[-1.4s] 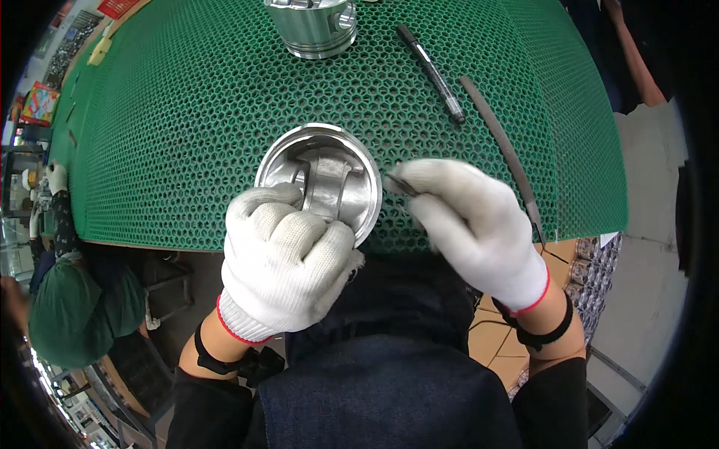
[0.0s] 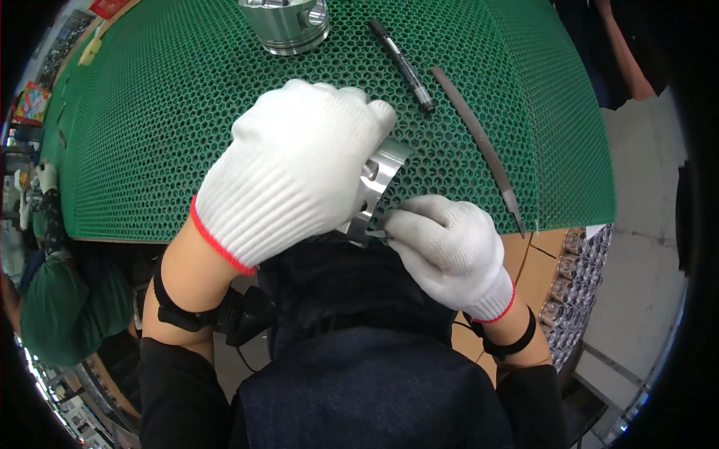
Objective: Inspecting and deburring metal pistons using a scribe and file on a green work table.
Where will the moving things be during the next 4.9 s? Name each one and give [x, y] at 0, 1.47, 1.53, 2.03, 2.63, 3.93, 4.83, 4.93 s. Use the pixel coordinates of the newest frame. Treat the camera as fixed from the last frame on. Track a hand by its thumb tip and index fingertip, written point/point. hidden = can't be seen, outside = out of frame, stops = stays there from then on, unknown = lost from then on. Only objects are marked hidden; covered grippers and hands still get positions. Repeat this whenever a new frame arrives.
silver metal piston: [371, 189] [84, 132] [84, 132] [84, 132] [84, 132] hidden hidden hidden
silver metal piston: [286, 20] [286, 20] [286, 20] [286, 20] [283, 202] [250, 188] [283, 204] [282, 206]
small metal scribe: [380, 235] [432, 170] [428, 171] [422, 189] [445, 180] [466, 212] [402, 282] [413, 289]
left hand: [346, 169]/[362, 124] [145, 443]/[130, 439] [144, 448]/[127, 448] [298, 106]/[298, 32] [292, 265]/[277, 227] [242, 251]/[224, 212] [305, 278]/[299, 253] [302, 273]/[281, 249]
right hand: [393, 243]/[385, 226] [439, 181]/[435, 163] [436, 181]/[433, 163] [428, 197]/[429, 182] [448, 187]/[441, 167] [470, 222]/[451, 188] [367, 252]/[338, 263] [390, 236]/[361, 249]

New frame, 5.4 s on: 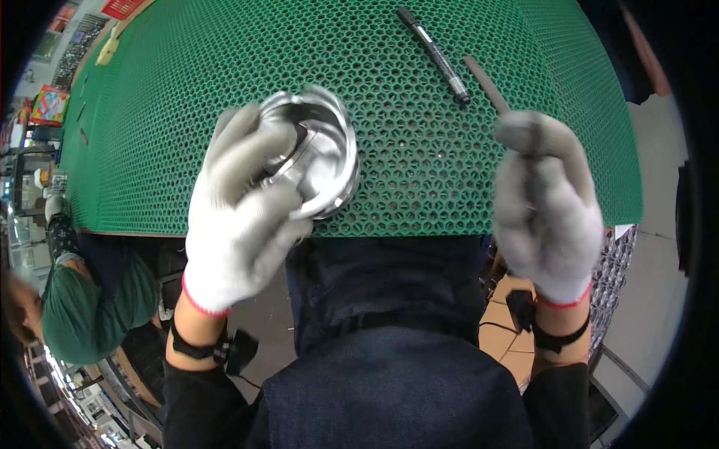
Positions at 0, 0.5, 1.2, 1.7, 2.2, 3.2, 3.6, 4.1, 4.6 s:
silver metal piston: [307, 154] [328, 153] [332, 164] [350, 163] [413, 197] [295, 154] [313, 167] [314, 169] [320, 159]
small metal scribe: [532, 180] hidden hidden [481, 235] [419, 225] hidden hidden hidden hidden
long flat metal file: [492, 92] [492, 92] [492, 92] [492, 92] [492, 92] [506, 141] [517, 208] [294, 214] [288, 215]
left hand: [311, 221]/[294, 191] [345, 225]/[349, 203] [329, 222]/[299, 178] [304, 153]/[312, 103] [380, 201]/[418, 145] [310, 230]/[246, 150] [324, 235]/[305, 205] [330, 228]/[303, 202] [338, 224]/[314, 196]
right hand: [537, 161]/[485, 127] [409, 204]/[391, 195] [424, 178]/[410, 160] [482, 241]/[455, 233] [421, 239]/[419, 227] [516, 197]/[527, 152] [505, 296]/[515, 244] [403, 298]/[363, 228] [403, 297]/[369, 230]

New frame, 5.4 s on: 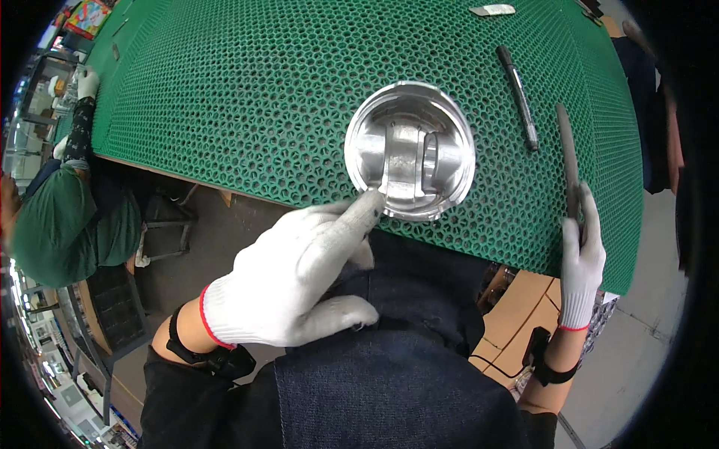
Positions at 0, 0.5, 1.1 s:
silver metal piston: [409, 152] [424, 146] [427, 156]
long flat metal file: [571, 168] [539, 200] [553, 98]
left hand: [375, 322]/[372, 216] [422, 226]/[447, 183] [402, 245]/[440, 217]
right hand: [571, 220]/[585, 184] [537, 296]/[552, 244] [558, 159]/[569, 115]

